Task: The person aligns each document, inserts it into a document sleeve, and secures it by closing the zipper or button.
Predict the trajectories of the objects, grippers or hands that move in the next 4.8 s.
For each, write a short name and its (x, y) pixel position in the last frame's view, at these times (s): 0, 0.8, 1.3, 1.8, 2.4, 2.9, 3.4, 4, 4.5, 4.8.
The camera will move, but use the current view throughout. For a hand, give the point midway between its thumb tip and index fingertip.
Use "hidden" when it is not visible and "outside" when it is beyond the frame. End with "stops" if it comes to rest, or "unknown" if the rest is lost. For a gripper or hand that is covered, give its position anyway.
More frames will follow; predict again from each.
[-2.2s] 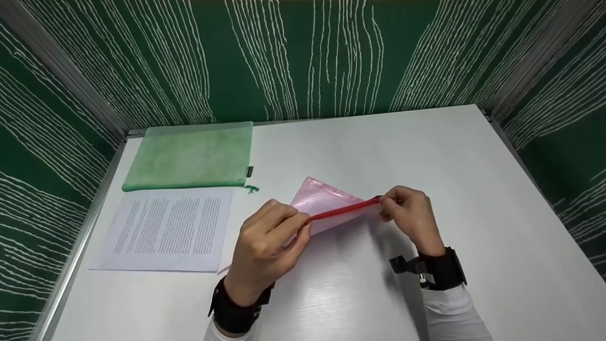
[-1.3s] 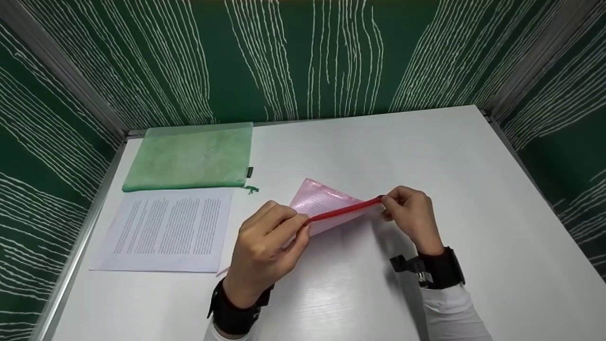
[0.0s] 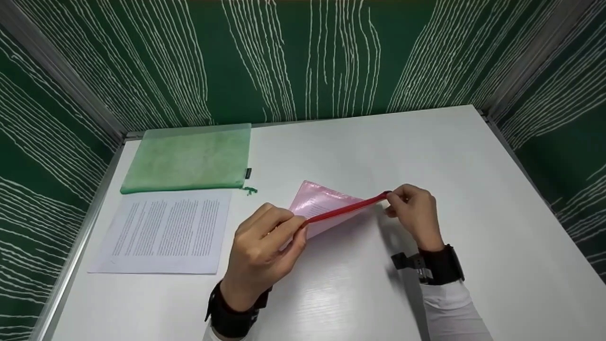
pink zipper sleeve with document: (319, 210) (321, 211) (321, 211) (322, 212) (323, 212) (323, 212) (320, 214) (322, 220) (326, 235) (333, 234)
left hand: (317, 222) (315, 221) (315, 222) (317, 223) (316, 224) (315, 222) (314, 220) (341, 233) (385, 263) (397, 277)
right hand: (401, 196) (408, 195) (410, 195) (413, 194) (416, 194) (418, 193) (405, 191) (385, 208) (380, 208) (387, 205)

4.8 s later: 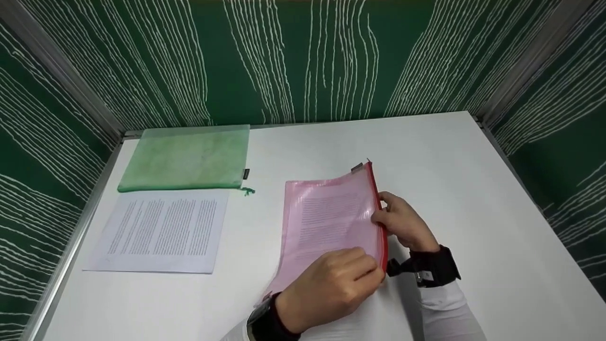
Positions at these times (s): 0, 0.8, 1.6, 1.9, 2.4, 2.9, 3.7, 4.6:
pink zipper sleeve with document: (329, 235) (363, 194) (366, 188) (366, 179) (366, 160) (374, 163) (374, 167) (375, 167)
left hand: (392, 276) (309, 203) (314, 207) (319, 199) (330, 180) (341, 178) (347, 184) (345, 184)
right hand: (383, 207) (423, 174) (431, 171) (425, 179) (433, 179) (438, 175) (439, 180) (445, 179)

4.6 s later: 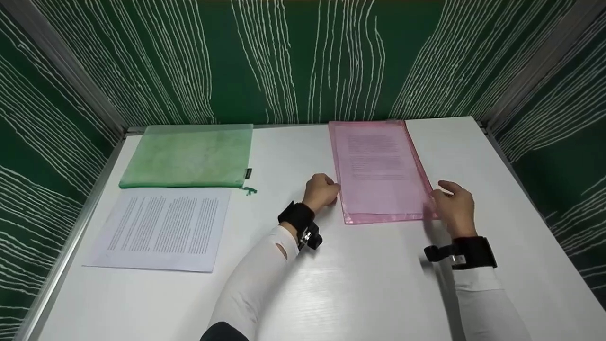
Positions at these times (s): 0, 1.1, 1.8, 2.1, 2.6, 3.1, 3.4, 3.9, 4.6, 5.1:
green zipper sleeve: (189, 155) (189, 155) (189, 155) (189, 155) (189, 157) (190, 156) (197, 156) (233, 164) (269, 178) (275, 222)
left hand: (347, 186) (309, 221) (253, 196) (248, 185) (249, 184) (249, 181) (257, 174) (292, 177) (284, 196) (302, 240)
right hand: (448, 184) (374, 206) (316, 211) (299, 205) (286, 197) (284, 195) (283, 191) (291, 180) (341, 169) (354, 167)

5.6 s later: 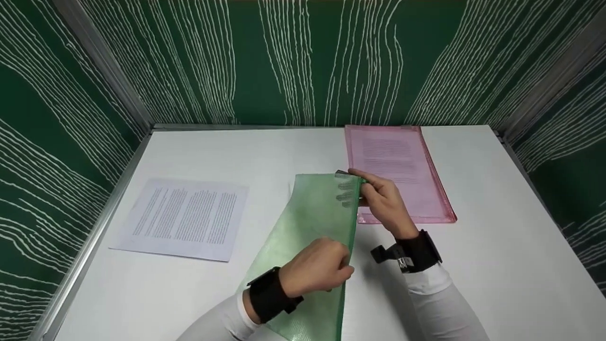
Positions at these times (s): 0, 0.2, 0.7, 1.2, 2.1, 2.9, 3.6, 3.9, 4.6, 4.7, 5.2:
green zipper sleeve: (308, 246) (310, 250) (312, 255) (311, 254) (311, 244) (322, 230) (288, 197) (289, 195) (289, 199) (289, 201) (295, 191)
left hand: (352, 266) (360, 243) (363, 188) (360, 190) (372, 200) (374, 218) (343, 198) (336, 201) (352, 211) (359, 214) (357, 216)
right hand: (366, 175) (365, 184) (362, 192) (363, 197) (374, 191) (384, 188) (379, 219) (379, 214) (366, 212) (362, 213) (359, 219)

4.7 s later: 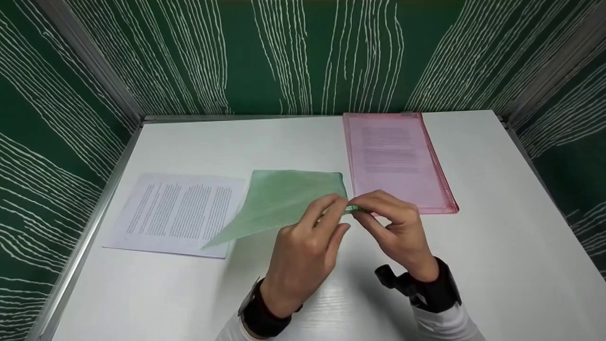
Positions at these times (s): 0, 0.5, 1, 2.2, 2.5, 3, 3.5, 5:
green zipper sleeve: (284, 200) (290, 188) (294, 188) (298, 186) (298, 186) (305, 183) (303, 183) (295, 187)
left hand: (359, 211) (357, 211) (360, 212) (356, 210) (354, 210) (349, 205) (347, 207) (342, 206)

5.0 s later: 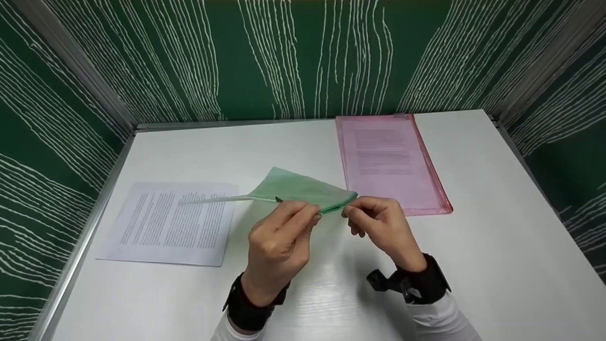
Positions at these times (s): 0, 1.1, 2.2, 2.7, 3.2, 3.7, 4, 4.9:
green zipper sleeve: (287, 192) (281, 195) (273, 201) (271, 202) (268, 204) (266, 205) stops
left hand: (333, 211) (328, 210) (319, 214) (318, 215) (314, 217) stops

